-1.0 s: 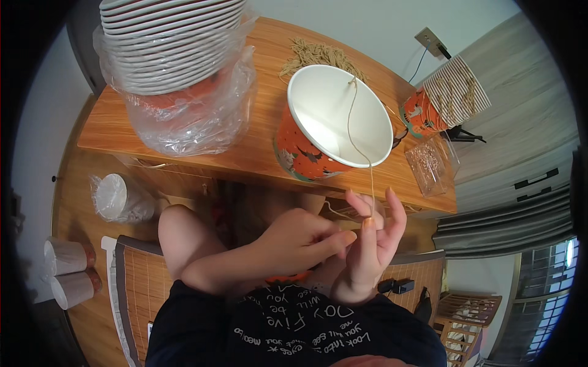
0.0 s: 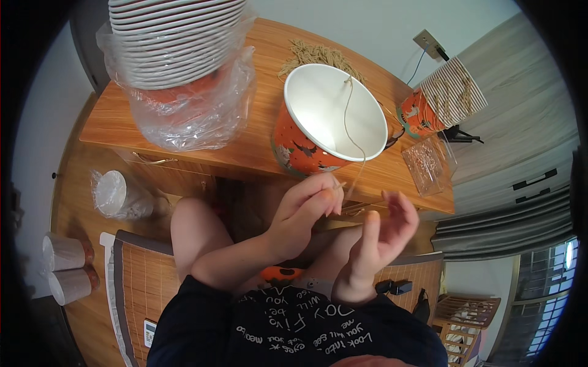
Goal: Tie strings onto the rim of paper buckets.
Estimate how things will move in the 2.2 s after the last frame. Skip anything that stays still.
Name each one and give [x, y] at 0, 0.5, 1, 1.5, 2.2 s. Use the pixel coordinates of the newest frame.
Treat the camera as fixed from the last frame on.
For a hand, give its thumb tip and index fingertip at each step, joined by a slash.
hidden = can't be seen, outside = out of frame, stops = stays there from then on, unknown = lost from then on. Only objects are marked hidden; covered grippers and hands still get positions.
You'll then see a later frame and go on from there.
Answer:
left hand: [328, 194]/[328, 211] [344, 203]/[342, 203] [332, 190]/[329, 186] [309, 168]/[304, 170] [307, 165]/[306, 168]
right hand: [366, 209]/[393, 186] [354, 199]/[398, 174] [344, 186]/[389, 151] [360, 180]/[386, 151] [366, 165]/[368, 152]

